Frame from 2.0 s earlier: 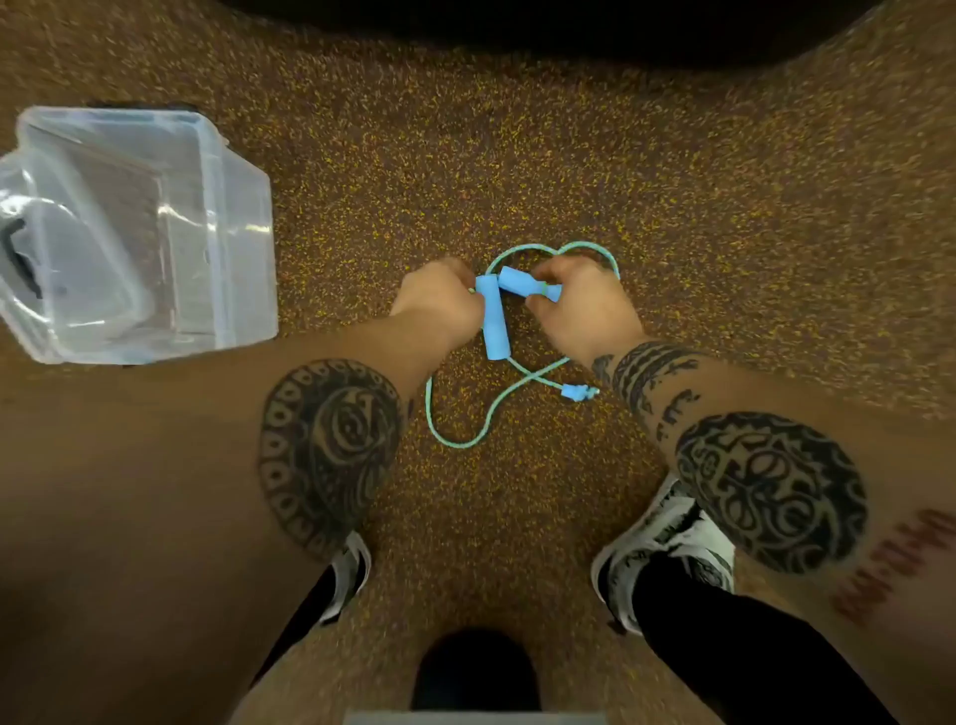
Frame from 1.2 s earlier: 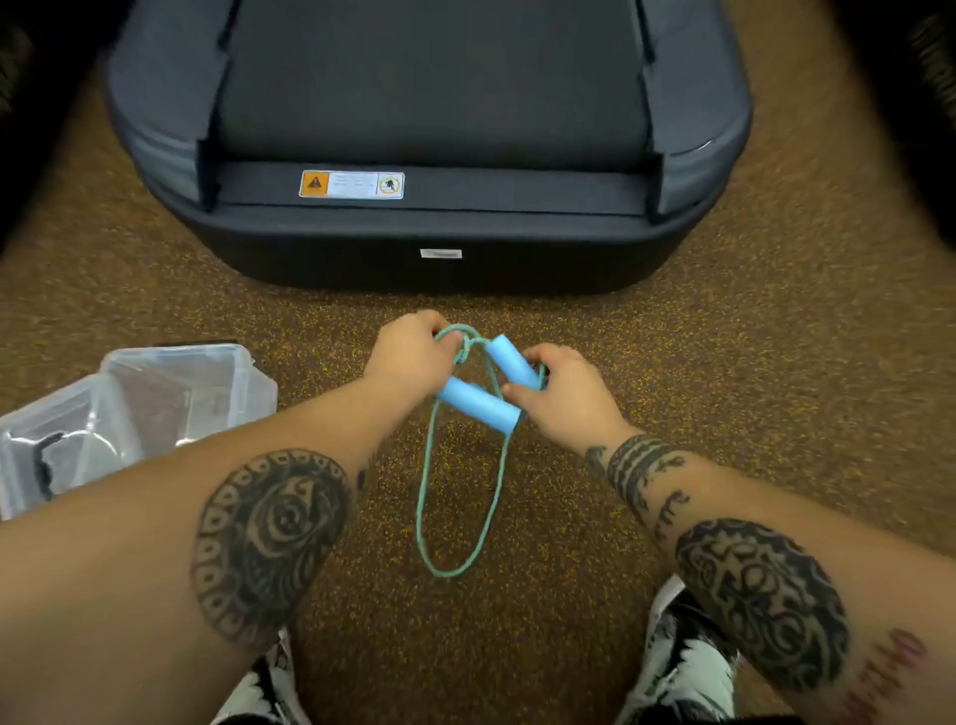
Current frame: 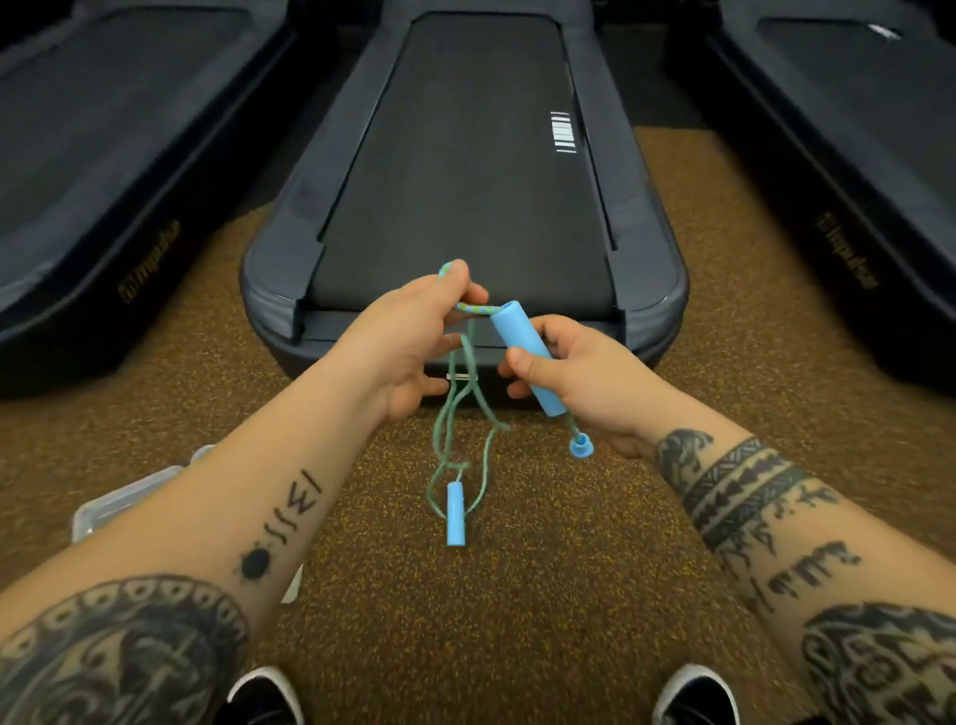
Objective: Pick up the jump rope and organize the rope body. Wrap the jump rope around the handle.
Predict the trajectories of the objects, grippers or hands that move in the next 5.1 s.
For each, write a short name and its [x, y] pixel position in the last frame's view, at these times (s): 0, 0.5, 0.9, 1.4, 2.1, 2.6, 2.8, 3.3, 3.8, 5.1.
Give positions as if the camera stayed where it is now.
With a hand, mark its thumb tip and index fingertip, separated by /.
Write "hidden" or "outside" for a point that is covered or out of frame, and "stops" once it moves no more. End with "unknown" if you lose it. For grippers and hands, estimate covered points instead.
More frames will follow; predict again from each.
green jump rope with blue handles: [478, 381] [471, 385] [449, 429] [505, 447] [448, 437] [499, 420] [490, 422] [456, 393] [475, 397] [473, 392]
left hand: [470, 261]/[489, 304] [401, 209]/[426, 223] [468, 221]/[495, 237] [502, 282]/[539, 294] [498, 274]/[531, 306] [504, 326]/[524, 349] [514, 314]/[537, 331] [469, 286]/[480, 250] [498, 322]/[528, 322] [507, 332]/[524, 330]
right hand: [503, 354]/[501, 344] [508, 456]/[519, 441] [472, 413]/[473, 379] [485, 360]/[486, 391] [531, 310]/[550, 219] [613, 234]/[591, 256] [597, 246]/[580, 275] [481, 366]/[480, 399] [512, 300]/[517, 346] [519, 290]/[528, 330]

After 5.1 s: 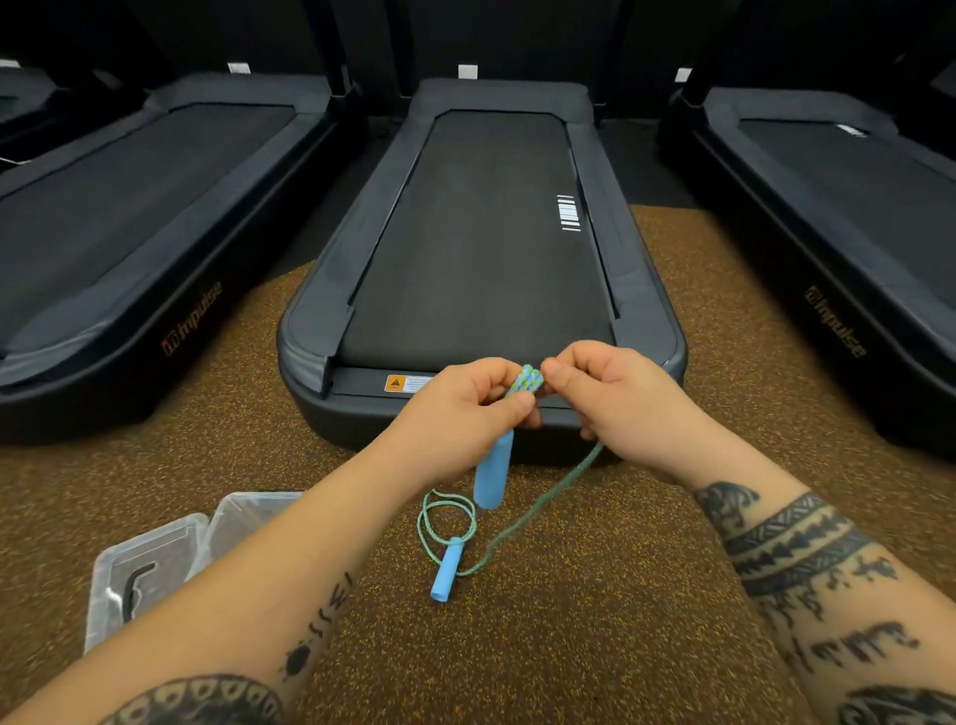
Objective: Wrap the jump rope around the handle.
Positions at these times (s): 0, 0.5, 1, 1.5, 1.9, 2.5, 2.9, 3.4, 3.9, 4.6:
green jump rope with blue handles: [500, 445] [496, 432] [506, 431] [517, 423] [512, 408] [512, 440] [510, 421] [513, 439] [503, 399] [521, 375]
left hand: [530, 395]/[543, 394] [507, 348]/[525, 353] [534, 383]/[545, 379] [545, 372]/[564, 367] [524, 356]/[541, 340] [549, 396]/[554, 409] [527, 366]/[535, 374] [556, 396]/[569, 402] [517, 349]/[535, 335] [539, 390]/[551, 386]
right hand: [541, 361]/[547, 393] [525, 385]/[521, 419] [535, 379]/[542, 413] [558, 340]/[567, 382] [534, 384]/[536, 413] [545, 369]/[545, 399] [544, 366]/[528, 350] [544, 368]/[533, 388] [537, 373]/[535, 402] [540, 361]/[539, 397]

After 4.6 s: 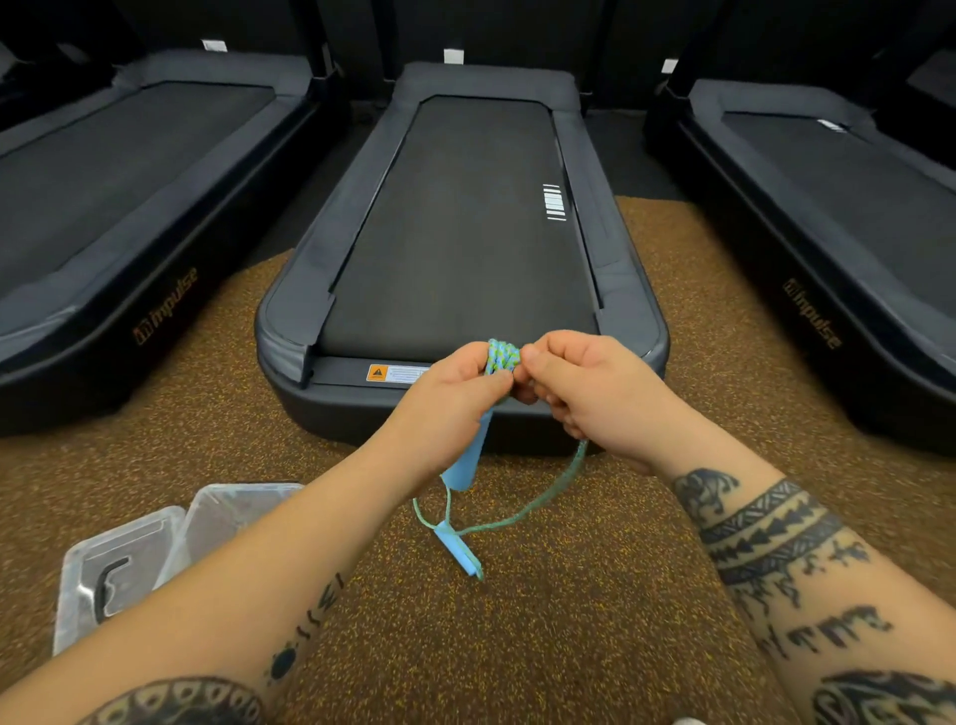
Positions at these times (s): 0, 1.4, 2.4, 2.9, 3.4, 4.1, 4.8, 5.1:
green jump rope with blue handles: [502, 362] [504, 355] [482, 372] [500, 351] [520, 367] [484, 368] [503, 373] [505, 368]
left hand: [520, 376]/[532, 373] [511, 372]/[511, 375] [492, 337]/[512, 321] [510, 357]/[518, 363] [529, 368]/[549, 371] [491, 332]/[505, 318] [537, 393]/[537, 368] [528, 376]/[537, 375]
right hand: [520, 348]/[520, 384] [511, 359]/[514, 396] [510, 371]/[513, 406] [505, 379]/[514, 412] [536, 318]/[542, 361] [510, 378]/[507, 403] [524, 324]/[527, 367] [526, 322]/[531, 347]

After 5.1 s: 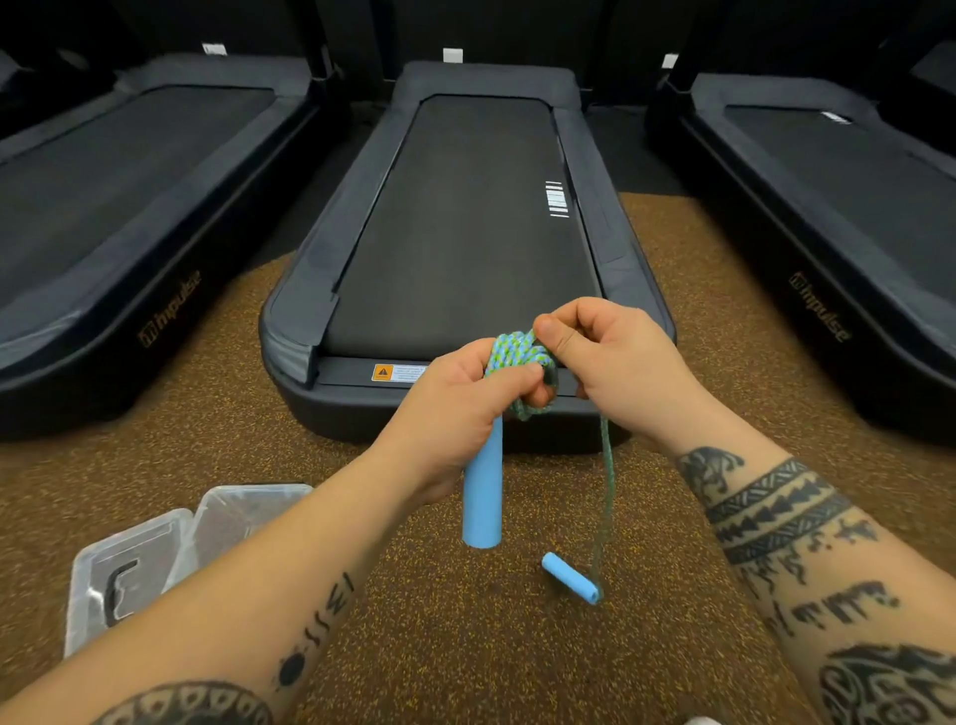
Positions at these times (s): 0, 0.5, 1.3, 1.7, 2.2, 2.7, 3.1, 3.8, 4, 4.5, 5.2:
green jump rope with blue handles: [514, 363] [494, 357] [493, 348] [501, 372] [503, 370] [488, 378] [504, 373] [501, 372] [501, 368] [509, 409] [504, 379]
left hand: [538, 371]/[547, 370] [504, 332]/[519, 326] [519, 349]/[520, 359] [543, 403]/[517, 384] [521, 374]/[527, 373] [511, 341]/[523, 341] [531, 350]/[526, 340] [491, 324]/[507, 313] [484, 325]/[498, 314] [516, 374]/[531, 363] [513, 336]/[497, 316]
right hand: [535, 316]/[540, 342] [528, 348]/[539, 387] [515, 368]/[527, 404] [518, 363]/[524, 400] [535, 337]/[526, 351] [520, 325]/[496, 359] [524, 324]/[500, 335] [515, 331]/[504, 336] [521, 328]/[498, 337] [517, 351]/[506, 348] [522, 346]/[515, 334]

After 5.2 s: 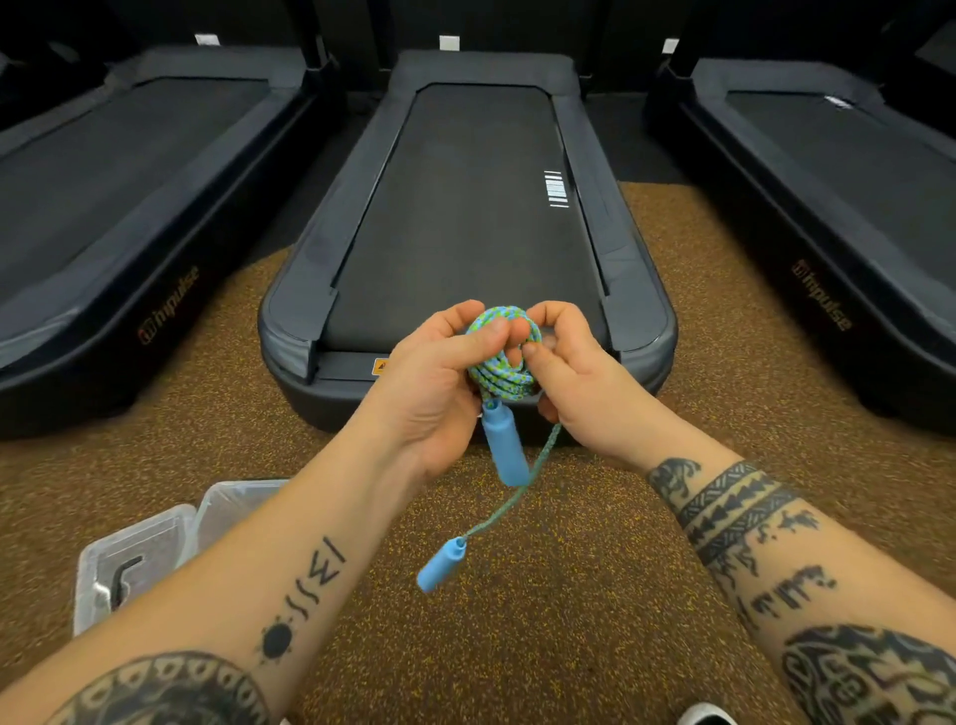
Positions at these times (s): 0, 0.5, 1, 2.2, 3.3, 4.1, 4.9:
green jump rope with blue handles: [505, 374] [468, 363] [507, 405] [482, 348] [491, 402] [487, 378] [287, 451]
left hand: [514, 330]/[497, 310] [474, 317]/[470, 290] [519, 350]/[530, 309] [504, 341]/[500, 290] [491, 374]/[475, 308] [443, 353]/[446, 326] [277, 415]/[279, 404]
right hand: [522, 340]/[516, 328] [501, 401]/[485, 415] [525, 346]/[521, 380] [492, 403]/[510, 430] [503, 352]/[483, 350] [522, 312]/[504, 312] [325, 404]/[316, 405]

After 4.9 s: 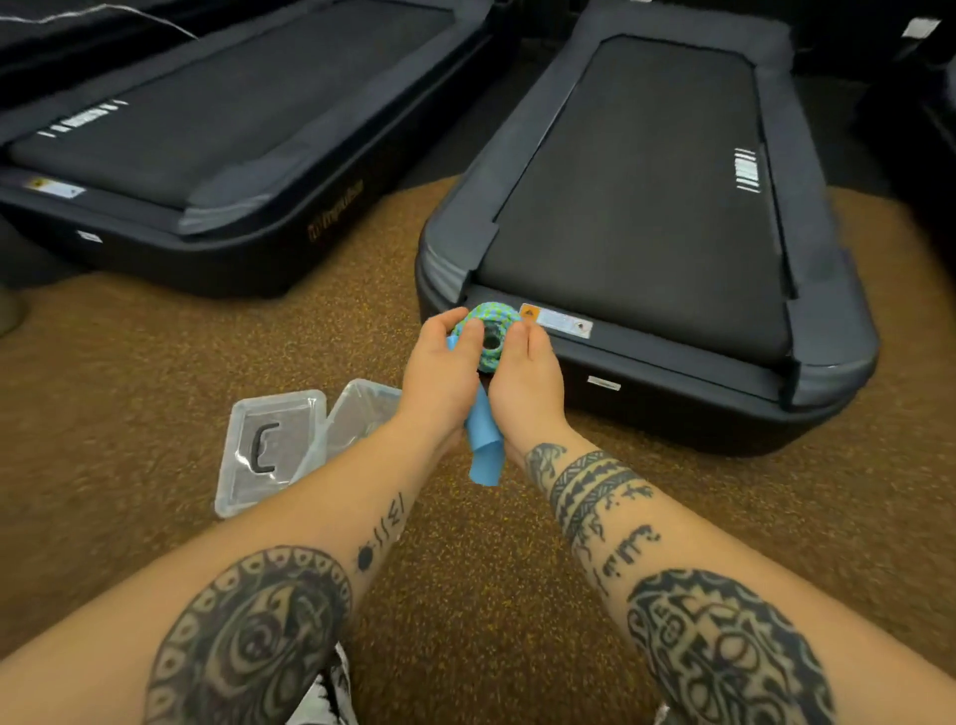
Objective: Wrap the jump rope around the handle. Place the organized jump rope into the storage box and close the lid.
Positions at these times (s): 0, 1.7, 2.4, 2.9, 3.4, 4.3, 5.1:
green jump rope with blue handles: [488, 356] [362, 480] stops
clear plastic lid with black handle: [272, 448] [272, 448] [271, 444] [261, 439] [226, 364] [364, 453] [372, 456]
left hand: [483, 319]/[473, 312] [370, 414]/[382, 407] [233, 460]/[233, 457] unknown
right hand: [519, 324]/[501, 324] [396, 424]/[386, 424] [270, 412]/[263, 418] [266, 463]/[260, 455] [273, 378]/[279, 385] [403, 480]/[409, 481] [412, 453]/[429, 408]

